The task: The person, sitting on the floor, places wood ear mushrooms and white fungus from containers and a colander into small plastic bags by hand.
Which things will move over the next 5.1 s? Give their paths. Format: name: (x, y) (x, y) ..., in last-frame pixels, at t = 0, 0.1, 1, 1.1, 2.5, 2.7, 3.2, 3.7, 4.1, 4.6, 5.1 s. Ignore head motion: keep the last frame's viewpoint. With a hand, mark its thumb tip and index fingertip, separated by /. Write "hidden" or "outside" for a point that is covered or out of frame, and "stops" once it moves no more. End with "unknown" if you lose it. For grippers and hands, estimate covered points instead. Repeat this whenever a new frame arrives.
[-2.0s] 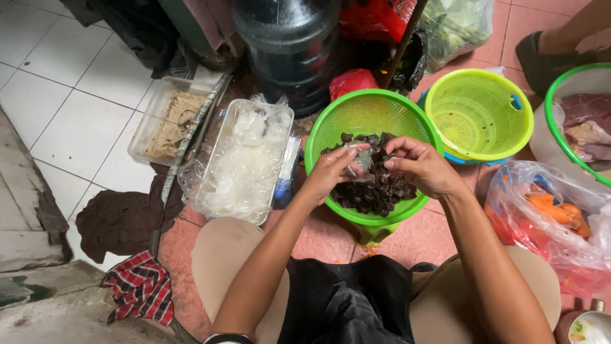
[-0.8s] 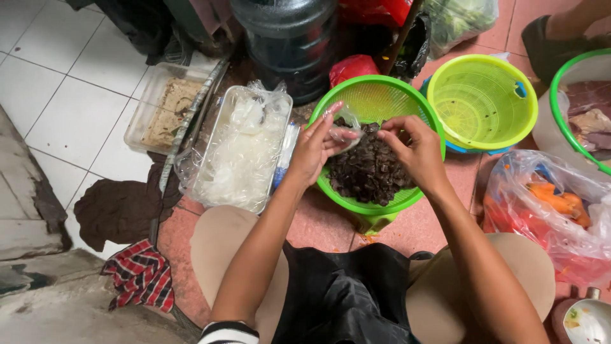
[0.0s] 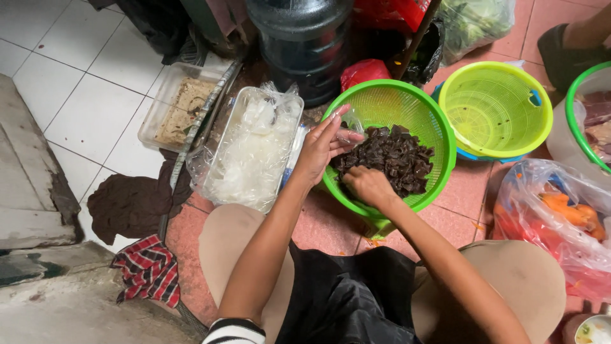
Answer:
small clear plastic bag of fungus: (348, 127) (346, 128) (370, 159) (372, 160) (400, 157) (398, 152) (400, 150) (365, 155) (378, 154) (352, 135) (345, 130)
left hand: (334, 119)/(346, 107) (332, 119)/(345, 109) (359, 150)/(368, 135) (354, 148)/(360, 132) (387, 166)/(389, 149) (394, 174)/(386, 152) (374, 156)/(387, 152) (362, 136)/(364, 128) (378, 146)/(387, 148) (343, 122)/(356, 114) (334, 118)/(349, 111)
right hand: (352, 184)/(347, 179) (357, 175)/(354, 171) (382, 151)/(381, 146) (382, 149)/(386, 145) (424, 123)/(426, 130) (419, 128)/(421, 131) (426, 126)/(426, 124) (383, 149)/(376, 144) (397, 126)/(390, 122) (375, 178)/(385, 173) (389, 161)/(387, 161)

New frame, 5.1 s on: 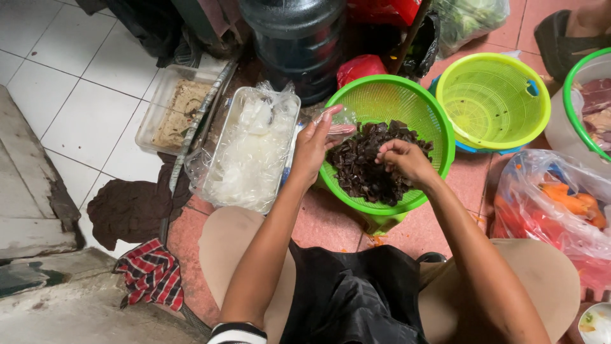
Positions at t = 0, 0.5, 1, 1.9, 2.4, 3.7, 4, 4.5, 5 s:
small clear plastic bag of fungus: (338, 125) (363, 149) (364, 152) (365, 161) (385, 176) (364, 197) (371, 155) (371, 148) (368, 167)
left hand: (326, 114)/(341, 106) (355, 133)/(371, 129) (347, 135)/(353, 130) (380, 191)/(380, 168) (396, 191)/(403, 194) (375, 165)/(378, 160) (369, 146)/(372, 135) (370, 142)/(367, 136) (365, 142)/(368, 133)
right hand: (383, 156)/(382, 155) (375, 143)/(377, 133) (376, 146)/(382, 143) (372, 146)/(354, 137) (396, 147)/(399, 134) (388, 171)/(382, 169) (371, 158)/(379, 133) (379, 138)/(396, 122) (377, 155)/(378, 147)

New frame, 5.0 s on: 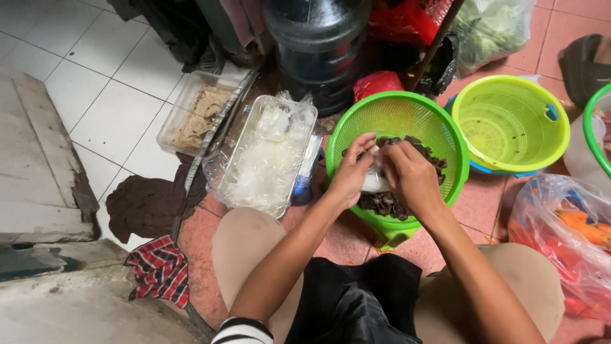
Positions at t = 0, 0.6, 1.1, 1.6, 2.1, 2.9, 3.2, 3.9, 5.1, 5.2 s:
small clear plastic bag of fungus: (375, 174) (301, 112) (282, 132) stops
small clear plastic bag of fungus: hidden hidden hidden hidden hidden (370, 135) (384, 142) (364, 142) (379, 156) (382, 152)
left hand: (374, 149)/(377, 141) (302, 121)/(293, 108) (254, 161)/(243, 134) (235, 179)/(227, 162) (179, 215)/(173, 204) (360, 131)/(365, 125) (361, 124)/(365, 114) (353, 139)/(368, 126) (360, 131)/(389, 132) (360, 131)/(388, 131)
right hand: (385, 161)/(385, 153) (418, 147)/(425, 127) (458, 130)/(462, 118) (417, 143)/(420, 135) (266, 158)/(268, 156) (389, 139)/(396, 133) (408, 132)/(406, 115) (406, 189)/(398, 168) (401, 140)/(393, 130) (391, 139)/(388, 130)

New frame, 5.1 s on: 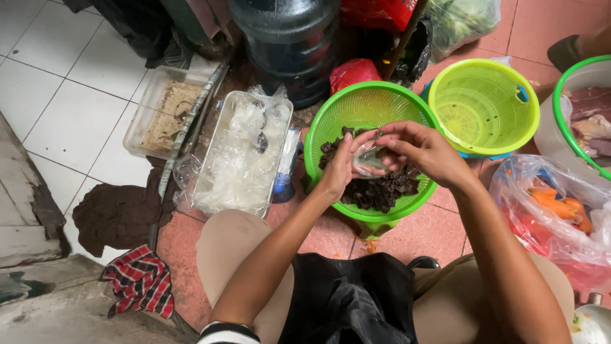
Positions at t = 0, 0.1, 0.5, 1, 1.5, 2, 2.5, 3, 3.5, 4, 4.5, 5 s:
small clear plastic bag of fungus: (368, 160) (371, 155) (347, 139) (337, 132) (345, 142) (367, 160) (349, 144) (366, 153) (366, 154) (377, 153) (377, 181) (354, 198)
left hand: (347, 134)/(377, 132) (347, 134)/(376, 131) (315, 119)/(345, 113) (301, 115)/(331, 105) (312, 120)/(343, 114) (339, 135)/(373, 135) (314, 125)/(348, 118) (340, 133)/(365, 127) (345, 140)/(349, 118) (361, 141)/(360, 133) (388, 172)/(396, 179) (366, 186)/(368, 182)
right hand: (391, 143)/(381, 132) (381, 143)/(377, 133) (397, 171)/(399, 169) (390, 190)/(390, 182) (399, 168)/(392, 167) (387, 154)/(380, 142) (385, 209)/(394, 201) (388, 149)/(387, 137) (382, 144)/(384, 139) (376, 160)/(373, 140) (386, 142)/(390, 128) (382, 182)/(383, 169)

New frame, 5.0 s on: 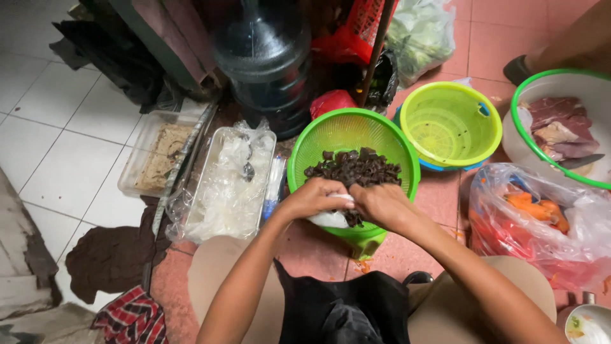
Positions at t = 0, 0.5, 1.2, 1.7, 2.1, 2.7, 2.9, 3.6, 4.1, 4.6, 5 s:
small clear plastic bag of fungus: (333, 212) (353, 148) (346, 173) (345, 168) (342, 181) (298, 196) (168, 210) (206, 165) stops
small clear plastic bag of fungus: hidden hidden hidden hidden hidden hidden hidden (263, 189) (328, 153) (362, 184) (325, 159)
left hand: (345, 201)/(347, 197) (340, 161)/(343, 153) (339, 172)/(340, 161) (340, 162)/(336, 155) (337, 170)/(343, 169) (289, 194)/(290, 189) (174, 217)/(187, 200) (257, 187)/(254, 180) (320, 154)/(328, 148) (361, 177)/(372, 151) (318, 160)/(335, 142)
right hand: (358, 196)/(358, 184) (363, 189)/(341, 183) (342, 183)/(341, 164) (346, 159)/(357, 143) (346, 179)/(345, 160) (289, 165)/(291, 163) (242, 164)/(240, 155) (299, 182)/(296, 164) (353, 157)/(356, 152) (386, 148)/(379, 134) (373, 190)/(367, 179)

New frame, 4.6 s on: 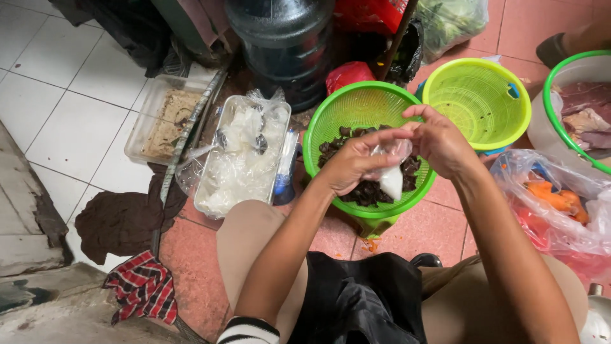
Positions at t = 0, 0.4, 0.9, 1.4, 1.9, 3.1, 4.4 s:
small clear plastic bag of fungus: (390, 167) (350, 137) (362, 144) (347, 148) (337, 140) (371, 155) (378, 172)
left hand: (394, 159)/(408, 132) (342, 138)/(362, 120) (349, 132)/(365, 123) (335, 139)/(343, 124) (324, 137)/(337, 121) (355, 142)/(372, 128) (393, 171)/(399, 178)
right hand: (418, 128)/(410, 113) (393, 172)/(387, 160) (373, 146)/(372, 137) (383, 166)/(379, 160) (374, 193)/(364, 185) (396, 148)/(388, 142) (399, 133)/(394, 121)

